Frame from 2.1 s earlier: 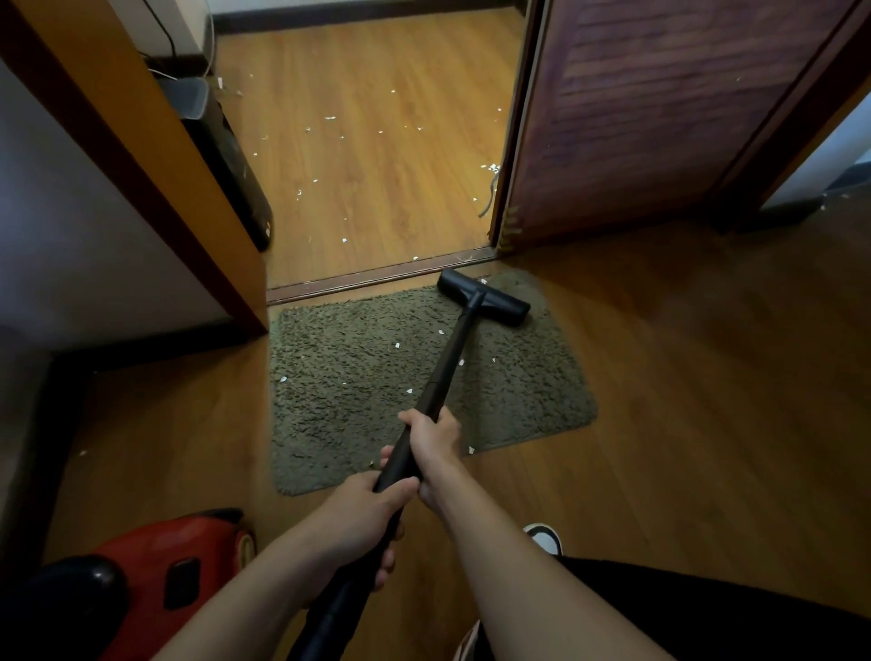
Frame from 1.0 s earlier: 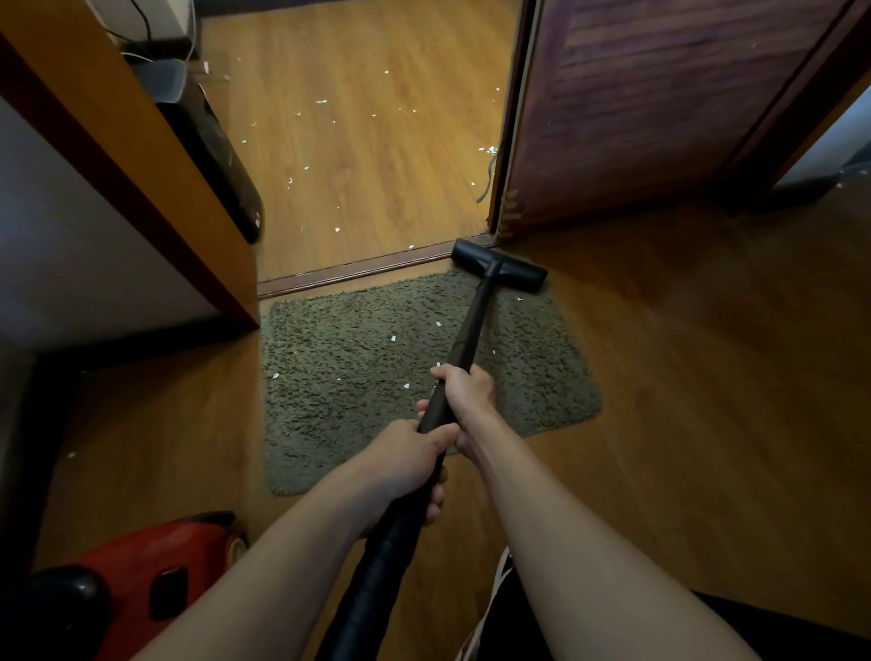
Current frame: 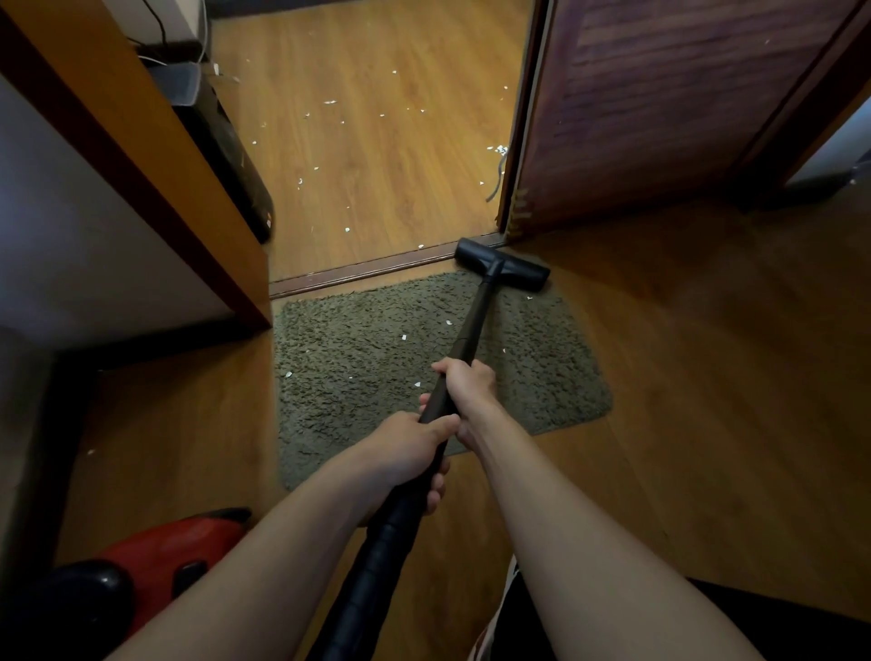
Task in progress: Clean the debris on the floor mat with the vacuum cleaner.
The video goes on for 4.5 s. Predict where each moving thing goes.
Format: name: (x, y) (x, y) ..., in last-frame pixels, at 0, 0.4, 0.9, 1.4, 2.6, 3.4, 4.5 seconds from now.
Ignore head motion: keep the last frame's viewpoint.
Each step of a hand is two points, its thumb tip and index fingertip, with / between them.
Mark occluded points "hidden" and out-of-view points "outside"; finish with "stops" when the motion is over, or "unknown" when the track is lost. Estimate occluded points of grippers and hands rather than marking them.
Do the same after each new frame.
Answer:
black vacuum wand with floor nozzle: (463, 352) (478, 400) (496, 407) (484, 433) (323, 591) (445, 513) (315, 659)
left hand: (460, 420)/(458, 439) (461, 501)/(457, 517) (481, 503)/(480, 517) (470, 543)/(467, 553) outside outside outside
right hand: (437, 373)/(446, 372) (445, 429)/(451, 426) (463, 430)/(473, 428) (450, 457)/(463, 450) outside/(308, 609) (413, 533)/(426, 523) outside

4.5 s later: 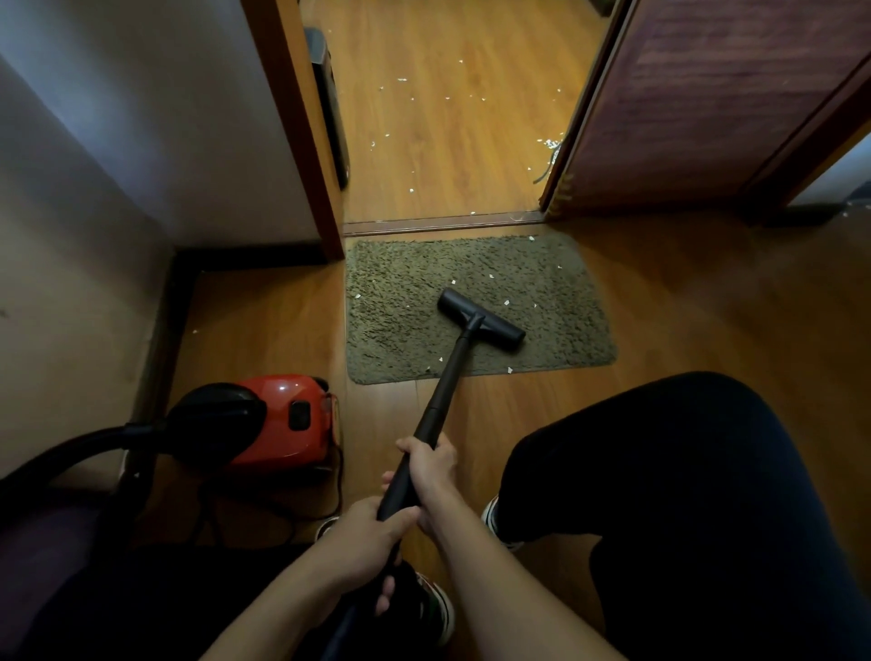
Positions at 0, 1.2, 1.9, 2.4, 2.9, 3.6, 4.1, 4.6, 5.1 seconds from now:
black vacuum wand with floor nozzle: (435, 412) (479, 377) (495, 370) (482, 354) (502, 368) (510, 353) (469, 326) (431, 329) (431, 325)
left hand: (416, 507)/(414, 516) (470, 453)/(466, 462) (485, 447)/(481, 457) (476, 433)/(472, 442) (490, 447)/(485, 454) (502, 425)/(500, 435) (464, 391)/(464, 402) (424, 394)/(424, 408) (425, 388)/(425, 400)
right hand: (402, 447)/(413, 438) (449, 408)/(455, 405) (463, 404)/(469, 399) (447, 392)/(455, 385) (466, 405)/(474, 398) (476, 389)/(482, 385) (438, 363)/(445, 360) (402, 363)/(409, 358) (403, 360)/(413, 357)

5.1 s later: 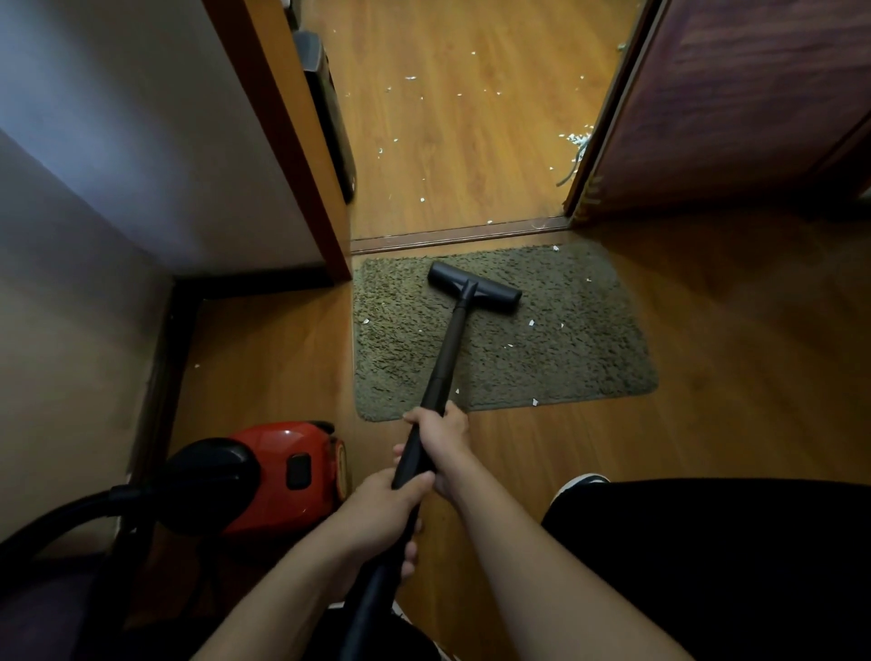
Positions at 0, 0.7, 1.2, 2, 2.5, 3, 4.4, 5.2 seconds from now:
black vacuum wand with floor nozzle: (440, 382) (414, 485) (508, 361) (466, 394) (495, 362) (463, 385) (595, 306) (594, 251)
left hand: (431, 474)/(432, 486) (386, 628)/(382, 646) (479, 443)/(474, 452) (417, 493)/(418, 487) (460, 451)/(453, 459) (417, 485)/(423, 487) (594, 361)/(595, 382) (597, 294)/(603, 318)
right hand: (408, 420)/(421, 413) (370, 521)/(385, 503) (464, 393)/(477, 392) (403, 453)/(441, 455) (444, 410)/(466, 408) (402, 445)/(429, 430) (561, 346)/(568, 349) (560, 288)/(568, 291)

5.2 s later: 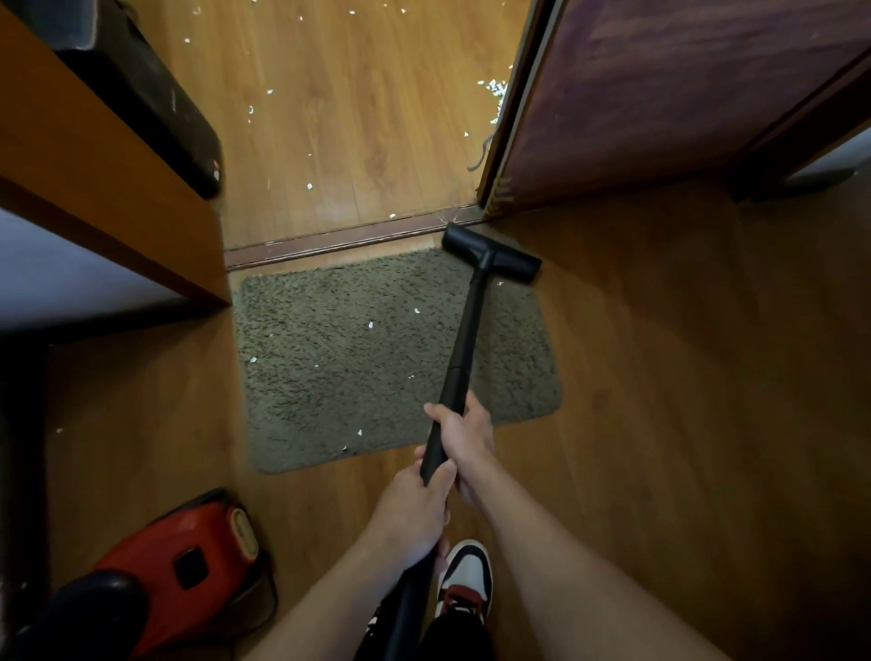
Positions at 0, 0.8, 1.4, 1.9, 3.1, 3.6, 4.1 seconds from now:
black vacuum wand with floor nozzle: (460, 368) (436, 398) (417, 509) (444, 470) (345, 622) (269, 565) (241, 531)
left hand: (446, 460)/(451, 489) (413, 499)/(419, 521) (381, 633)/outside (421, 572)/(419, 605) outside outside (286, 644)/(303, 630)
right hand: (425, 406)/(440, 394) (391, 438)/(416, 424) (377, 547)/(396, 530) (414, 499)/(426, 486) outside (273, 643)/(281, 602) (257, 588)/(257, 565)

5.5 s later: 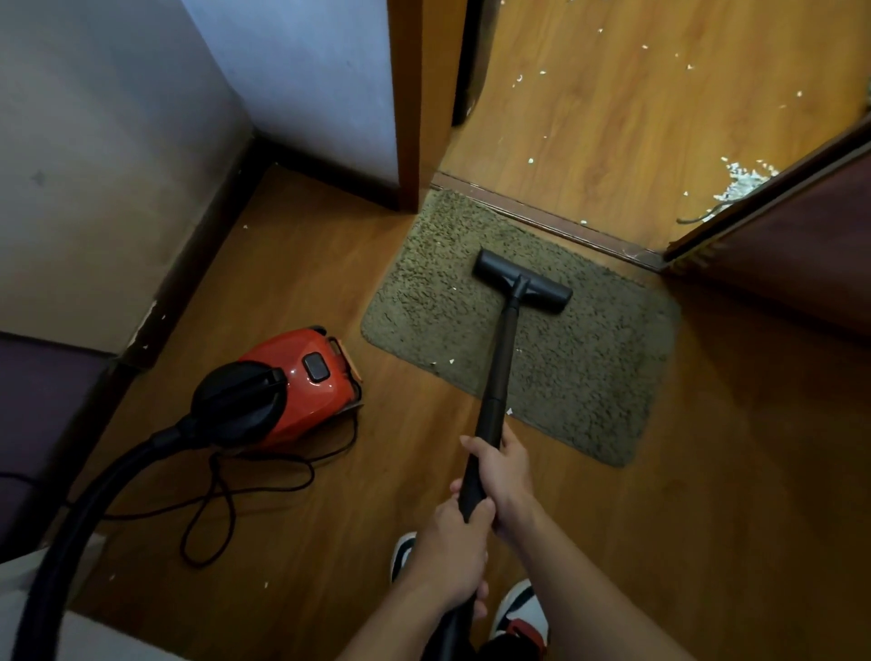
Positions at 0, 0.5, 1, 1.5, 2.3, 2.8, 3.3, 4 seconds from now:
black vacuum wand with floor nozzle: (495, 395) (511, 418) (522, 395) (549, 414) (603, 486) (601, 575) (604, 530) (594, 610)
red and black vacuum canister: (279, 391) (279, 391) (279, 391) (279, 391) (298, 440) (289, 445) stops
left hand: (482, 497)/(482, 508) (491, 525)/(485, 523) (509, 482)/(508, 489) (553, 514)/(541, 515) (668, 632)/(676, 644) outside (665, 654)/(631, 639) outside
right hand: (464, 440)/(475, 422) (474, 465)/(485, 448) (491, 427)/(499, 419) (512, 455)/(519, 440) (596, 565)/(586, 528) (592, 657)/(582, 607) (594, 582)/(584, 553) outside/(576, 624)

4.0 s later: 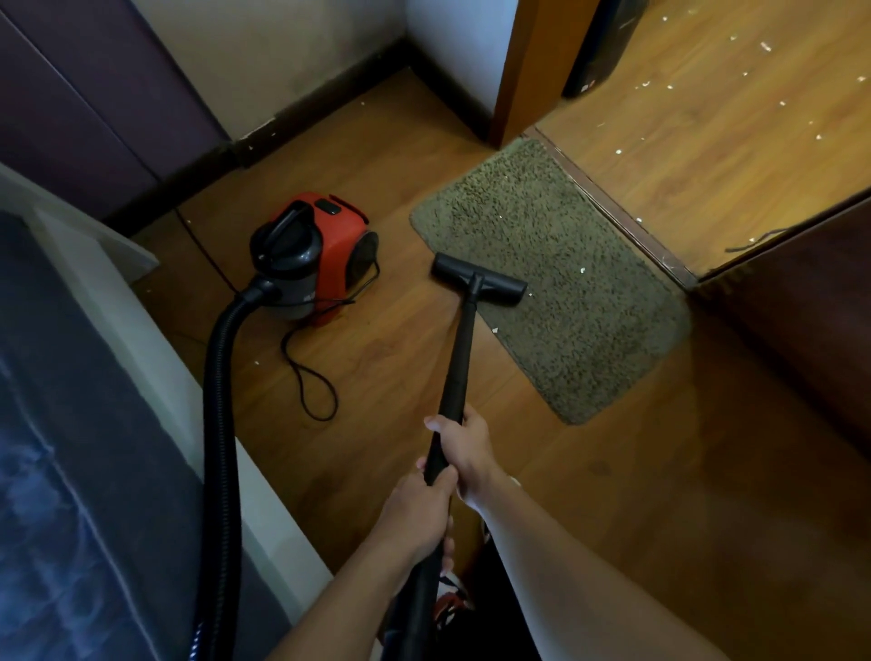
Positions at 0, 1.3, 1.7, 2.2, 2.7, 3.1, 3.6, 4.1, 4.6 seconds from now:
black vacuum wand with floor nozzle: (456, 388) (485, 433) (482, 454) (470, 443) (541, 441) (560, 435) (524, 389) (521, 364) (519, 360)
red and black vacuum canister: (312, 253) (312, 253) (312, 253) (312, 253) (312, 253) (317, 273) stops
left hand: (449, 470)/(441, 474) (469, 526)/(466, 549) (465, 558)/(465, 571) (457, 539)/(458, 554) (540, 541)/(542, 568) (582, 547)/(587, 568) (554, 480)/(559, 495) (549, 459)/(533, 461) (543, 444)/(548, 467)
right hand: (428, 418)/(439, 406) (452, 462)/(466, 444) (447, 489)/(459, 471) (438, 473)/(451, 455) (508, 475)/(516, 462) (533, 484)/(539, 463) (507, 438)/(510, 422) (507, 415)/(512, 404) (506, 406)/(510, 396)

